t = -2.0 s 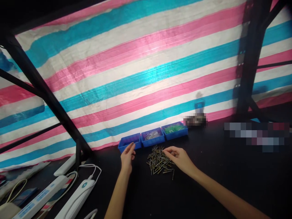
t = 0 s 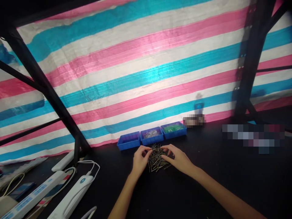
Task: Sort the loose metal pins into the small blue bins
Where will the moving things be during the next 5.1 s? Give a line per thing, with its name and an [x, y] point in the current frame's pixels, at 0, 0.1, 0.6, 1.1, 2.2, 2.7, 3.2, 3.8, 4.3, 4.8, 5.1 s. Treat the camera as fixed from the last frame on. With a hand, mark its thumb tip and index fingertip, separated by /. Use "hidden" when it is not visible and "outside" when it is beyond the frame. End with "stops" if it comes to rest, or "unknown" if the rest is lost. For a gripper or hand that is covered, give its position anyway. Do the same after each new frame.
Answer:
thin metal pin: hidden [160, 153] [161, 154] [161, 155] [133, 140] hidden hidden hidden hidden hidden hidden
left hand: [151, 151]/[152, 151] [157, 153]/[158, 153] [162, 156]/[161, 156] [163, 158]/[163, 157] [134, 142]/[133, 139] [136, 143]/[133, 138] [144, 147]/[142, 141] [162, 164]/[163, 162] [162, 163]/[162, 162] [166, 166]/[164, 163] [168, 168]/[164, 167]
right hand: [164, 157]/[161, 149] [164, 155]/[161, 150] [163, 153]/[161, 153] [163, 153]/[162, 153] [163, 155]/[161, 154] [164, 165]/[160, 161] [164, 167]/[161, 155] [165, 163]/[163, 159] [164, 158]/[163, 159] [164, 157]/[163, 155] [164, 154]/[161, 154]

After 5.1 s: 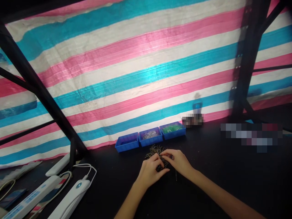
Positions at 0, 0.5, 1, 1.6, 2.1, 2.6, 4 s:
thin metal pin: [161, 155] [162, 149] [163, 152] [161, 154] [160, 155] [159, 155] [130, 144]
left hand: [168, 170]/[164, 169] [182, 184]/[182, 176] [167, 159]/[164, 155] [161, 157]/[159, 153] [159, 156]/[159, 156] [158, 155]/[157, 156] [131, 144]/[130, 144]
right hand: [164, 155]/[161, 156] [164, 150]/[163, 148] [164, 150]/[162, 147] [162, 154]/[160, 145] [161, 156]/[159, 150] [160, 158]/[158, 158] [161, 161]/[157, 157]

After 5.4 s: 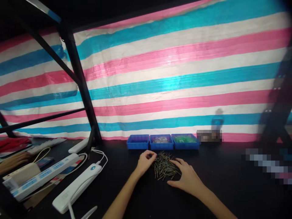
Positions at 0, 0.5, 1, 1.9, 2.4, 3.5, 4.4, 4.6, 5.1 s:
thin metal pin: hidden hidden hidden [172, 160] [171, 163] [165, 156] [170, 160] stops
left hand: [155, 155]/[156, 156] [165, 167]/[164, 164] [160, 159]/[159, 160] [168, 165]/[168, 162] [171, 165]/[171, 165] [166, 157]/[166, 161] [170, 162]/[171, 166] [170, 161]/[170, 160] [168, 159]/[168, 159]
right hand: [171, 182]/[170, 161] [173, 174]/[172, 167] [175, 172]/[172, 169] [176, 162]/[173, 159] [173, 163]/[170, 159] [176, 158]/[174, 159] [173, 162]/[171, 162] [173, 162]/[171, 162] [172, 163]/[172, 167]

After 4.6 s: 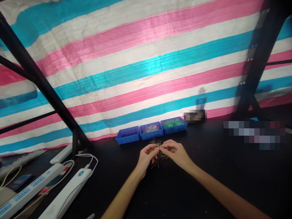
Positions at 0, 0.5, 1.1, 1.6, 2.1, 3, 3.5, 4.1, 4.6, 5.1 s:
thin metal pin: [159, 147] [158, 149] [158, 148] [157, 148] [159, 150] [157, 152] [152, 143] hidden hidden hidden
left hand: [158, 149]/[159, 147] [157, 147]/[157, 147] [157, 148]/[157, 146] [157, 147]/[157, 146] [159, 149]/[159, 151] [164, 157]/[164, 156] [151, 144]/[152, 143] [127, 137]/[125, 135] [126, 137]/[126, 132] [141, 140]/[143, 139]
right hand: [162, 149]/[160, 149] [161, 150]/[161, 154] [161, 150]/[158, 149] [160, 153]/[158, 148] [159, 155]/[157, 154] [159, 154]/[157, 155] [163, 147]/[161, 147] [160, 154]/[157, 152] [160, 153]/[157, 151] [162, 151]/[161, 153]

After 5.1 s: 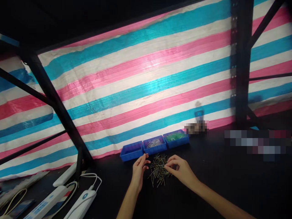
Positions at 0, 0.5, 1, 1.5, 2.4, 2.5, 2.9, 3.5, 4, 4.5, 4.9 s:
left hand: [145, 156]/[148, 155] [149, 157]/[149, 159] [154, 159]/[155, 159] [155, 163]/[154, 164] [158, 166]/[157, 168] [158, 166]/[157, 168] [156, 165]/[157, 167] [161, 166]/[160, 167] [169, 172]/[169, 172] [162, 166]/[162, 166] [161, 164]/[162, 165]
right hand: [166, 166]/[166, 169] [166, 168]/[168, 173] [167, 169]/[166, 171] [166, 178]/[166, 167] [170, 174]/[168, 171] [170, 173]/[168, 172] [170, 173]/[168, 172] [167, 165]/[168, 168] [165, 164]/[166, 168] [165, 168]/[167, 171] [165, 168]/[164, 167]

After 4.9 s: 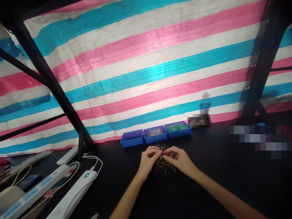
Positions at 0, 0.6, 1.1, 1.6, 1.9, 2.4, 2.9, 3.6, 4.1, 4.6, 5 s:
thin metal pin: [162, 153] [162, 152] [164, 152] [137, 140] [132, 139] hidden hidden hidden hidden hidden hidden
left hand: [161, 153]/[162, 154] [160, 152]/[162, 153] [163, 156]/[163, 155] [139, 142]/[137, 139] [133, 141]/[131, 138] [135, 139]/[133, 135] [149, 146]/[149, 146] [155, 152]/[153, 153] [152, 150]/[153, 152] [153, 153]/[150, 155] [150, 152]/[151, 154]
right hand: [165, 156]/[164, 155] [165, 156]/[164, 157] [167, 151]/[166, 152] [168, 151]/[166, 153] [167, 152]/[165, 154] [168, 152]/[166, 152] [169, 152]/[170, 156] [172, 163]/[173, 154] [172, 165]/[171, 158] [173, 158]/[171, 156] [175, 155]/[177, 155]

